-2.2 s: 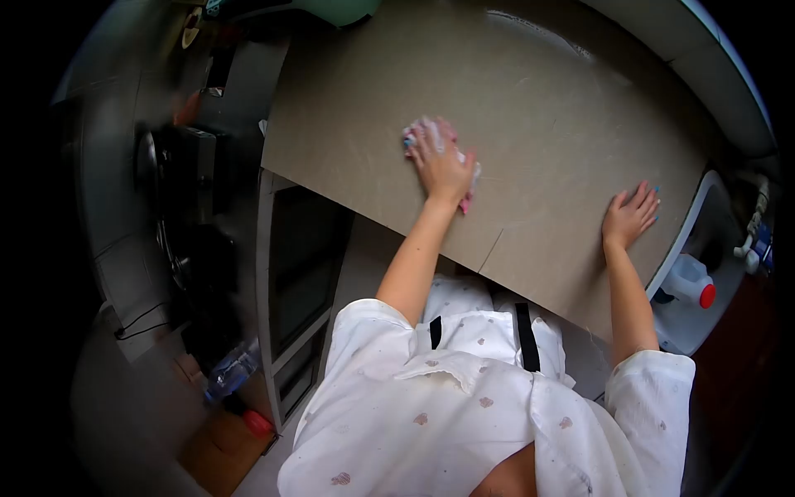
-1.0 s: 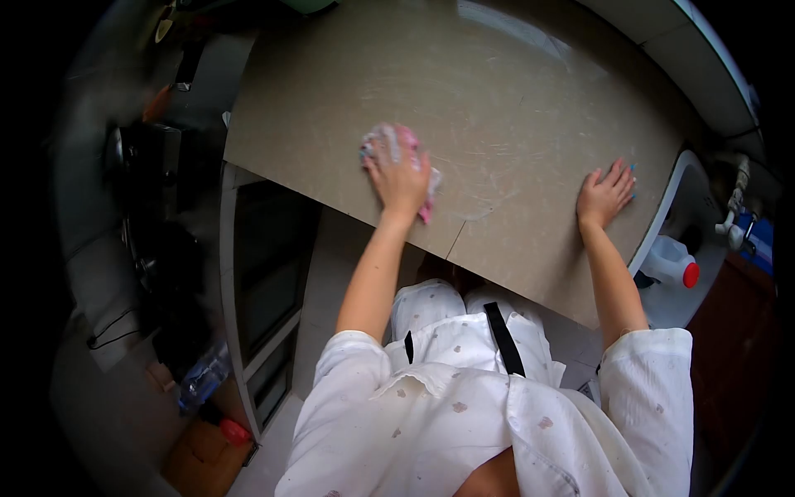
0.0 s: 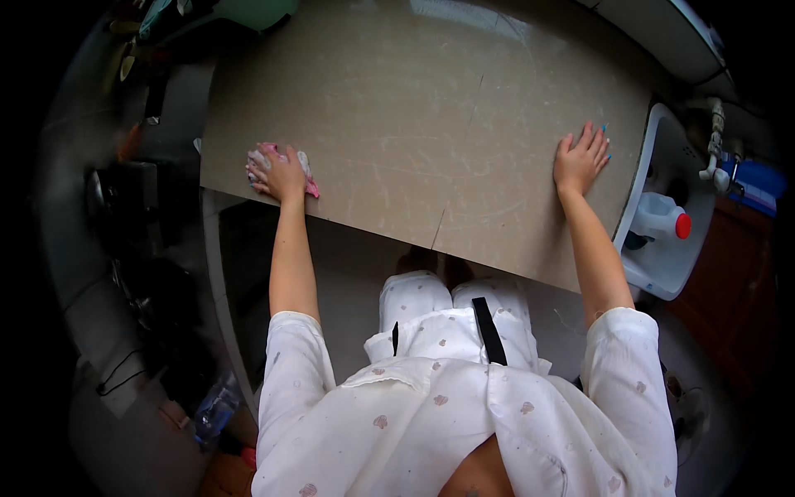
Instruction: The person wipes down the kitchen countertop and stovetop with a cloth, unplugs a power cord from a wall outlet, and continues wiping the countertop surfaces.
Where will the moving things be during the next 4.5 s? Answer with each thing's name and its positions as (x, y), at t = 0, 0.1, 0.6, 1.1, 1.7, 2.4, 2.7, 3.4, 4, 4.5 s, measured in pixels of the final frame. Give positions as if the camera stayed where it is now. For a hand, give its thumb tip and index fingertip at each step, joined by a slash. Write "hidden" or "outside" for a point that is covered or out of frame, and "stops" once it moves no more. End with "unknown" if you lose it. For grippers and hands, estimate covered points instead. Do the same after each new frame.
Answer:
white cloth with pink trim: (281, 169) (316, 174) (487, 188) (292, 180) (389, 180) (302, 182) (285, 176) (287, 178) (312, 92) outside
left hand: (293, 148)/(259, 143) (331, 150)/(293, 142) (513, 222)/(508, 180) (310, 159)/(270, 154) (384, 176)/(355, 153) (262, 187)/(261, 176) (249, 173)/(248, 159) (254, 147)/(256, 141) (341, 101)/(325, 64) outside

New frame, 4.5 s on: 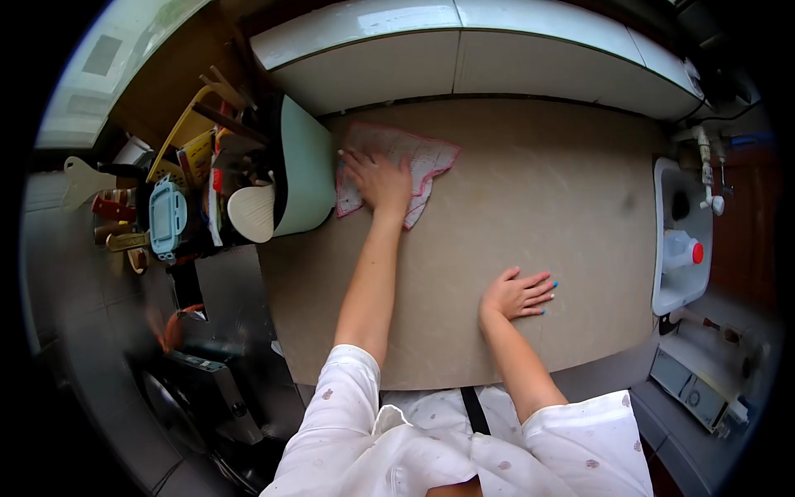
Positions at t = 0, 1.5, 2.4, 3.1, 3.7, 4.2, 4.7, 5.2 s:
white cloth with pink trim: (397, 166) (296, 277) (358, 343) (311, 349) (350, 350) (355, 363) (328, 372) (323, 362)
left hand: (405, 154)/(367, 136) (314, 253)/(278, 248) (380, 349)/(359, 323) (328, 344)/(300, 328) (372, 346)/(345, 330) (365, 379)/(340, 358) (329, 390)/(304, 371) (341, 374)/(309, 353)

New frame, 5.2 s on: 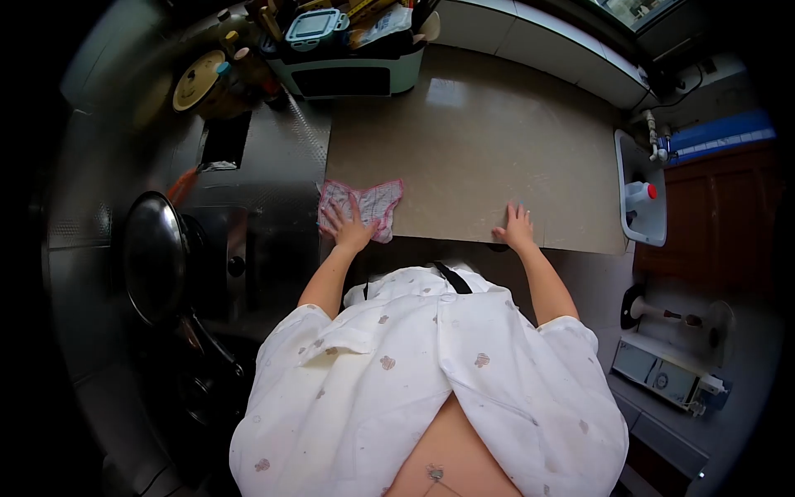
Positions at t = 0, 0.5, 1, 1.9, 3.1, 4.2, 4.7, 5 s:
white cloth with pink trim: (361, 207) (485, 212) (361, 209) (555, 231) (516, 228) (552, 230) (464, 192) (460, 188)
left hand: (376, 222)/(350, 197) (486, 247)/(504, 216) (348, 237)/(372, 199) (547, 253)/(573, 234) (507, 241)/(524, 243) (543, 246)/(561, 231) (459, 190)/(455, 163) (418, 179)/(414, 162)
right hand: (492, 230)/(505, 201) (508, 240)/(524, 208) (509, 238)/(523, 210) (550, 313)/(556, 307) (554, 298)/(551, 295) (543, 324)/(540, 322) (509, 223)/(511, 212) (424, 183)/(438, 164)

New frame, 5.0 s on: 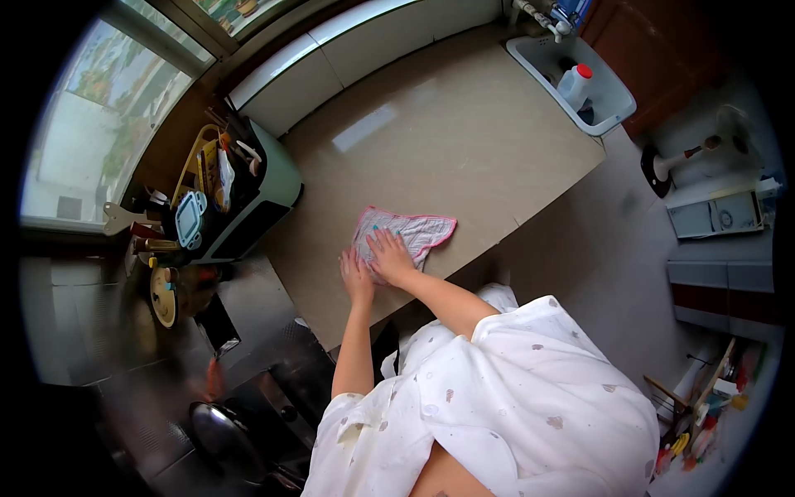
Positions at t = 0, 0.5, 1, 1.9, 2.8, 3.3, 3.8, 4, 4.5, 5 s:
white cloth with pink trim: (401, 239) (512, 171) (490, 125) (470, 148) (486, 133) (426, 64) (470, 118) (450, 75) (460, 152) (384, 145)
left hand: (362, 260)/(350, 247) (437, 239)/(396, 216) unknown
right hand: (369, 261)/(367, 236) (501, 178)/(508, 154) (465, 137)/(470, 113) (472, 172)/(461, 146) (490, 147)/(476, 124) (414, 77)/(409, 56) (476, 131)/(461, 111) (434, 85)/(435, 65) (470, 166)/(453, 147) (381, 169)/(366, 149)

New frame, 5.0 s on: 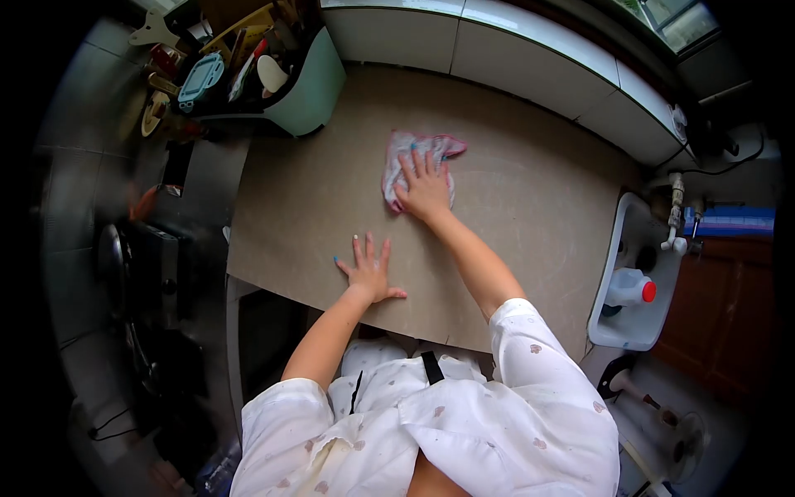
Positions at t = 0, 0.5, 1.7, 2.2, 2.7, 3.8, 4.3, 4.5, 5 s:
white cloth with pink trim: (420, 168) (537, 246) (403, 97) (475, 143) (324, 203) (370, 243) (257, 238) (253, 246) (230, 177)
right hand: (395, 186)/(401, 155) (524, 252)/(544, 232) (384, 104)/(401, 81) (465, 145)/(490, 130) (322, 229)/(322, 198) (373, 265)/(375, 241) (254, 258)/(251, 238) (262, 272)/(251, 253) (225, 197)/(227, 175)

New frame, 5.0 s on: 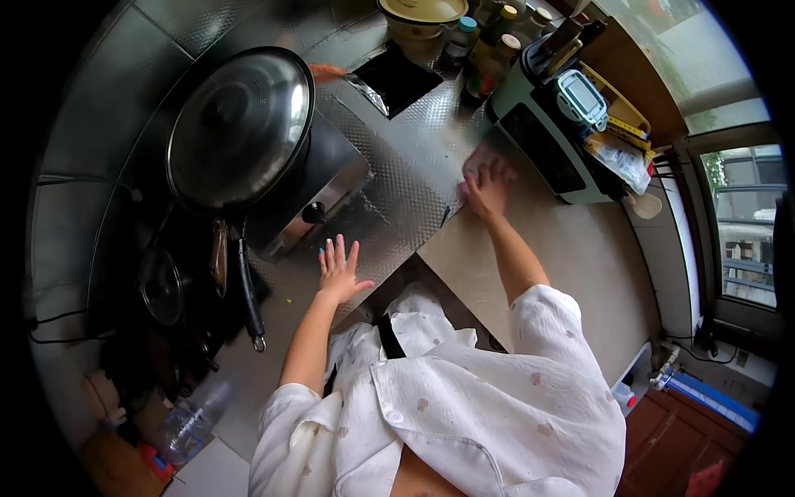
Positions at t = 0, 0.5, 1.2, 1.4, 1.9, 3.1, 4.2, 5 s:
white cloth with pink trim: (487, 171) (485, 156) (471, 127) (396, 157) (346, 109) (381, 213) (288, 302) (293, 300)
right hand: (464, 181)/(482, 164) (475, 164)/(480, 142) (457, 137)/(458, 120) (399, 177)/(391, 156) (342, 128)/(332, 110) (387, 238)/(377, 213) (314, 320)/(293, 305) (306, 320)/(288, 305)

